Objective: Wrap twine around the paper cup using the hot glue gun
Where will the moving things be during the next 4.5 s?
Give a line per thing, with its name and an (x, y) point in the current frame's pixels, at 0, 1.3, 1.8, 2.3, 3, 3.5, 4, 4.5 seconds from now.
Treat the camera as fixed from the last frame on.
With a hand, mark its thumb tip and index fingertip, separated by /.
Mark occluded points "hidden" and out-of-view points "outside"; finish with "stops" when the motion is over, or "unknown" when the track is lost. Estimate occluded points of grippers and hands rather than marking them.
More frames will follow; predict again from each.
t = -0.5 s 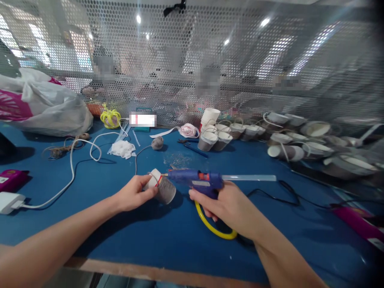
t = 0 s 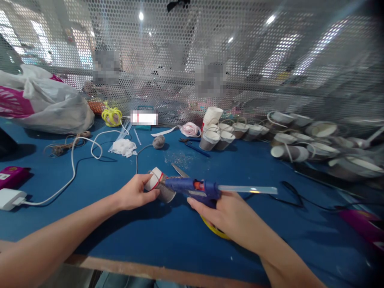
right hand: (192, 199)/(193, 206) (194, 198)/(194, 204) (194, 189)/(195, 200) (194, 190)/(200, 207) (193, 193)/(206, 215) (194, 192)/(197, 205) (194, 197)/(193, 202) (193, 195)/(199, 209)

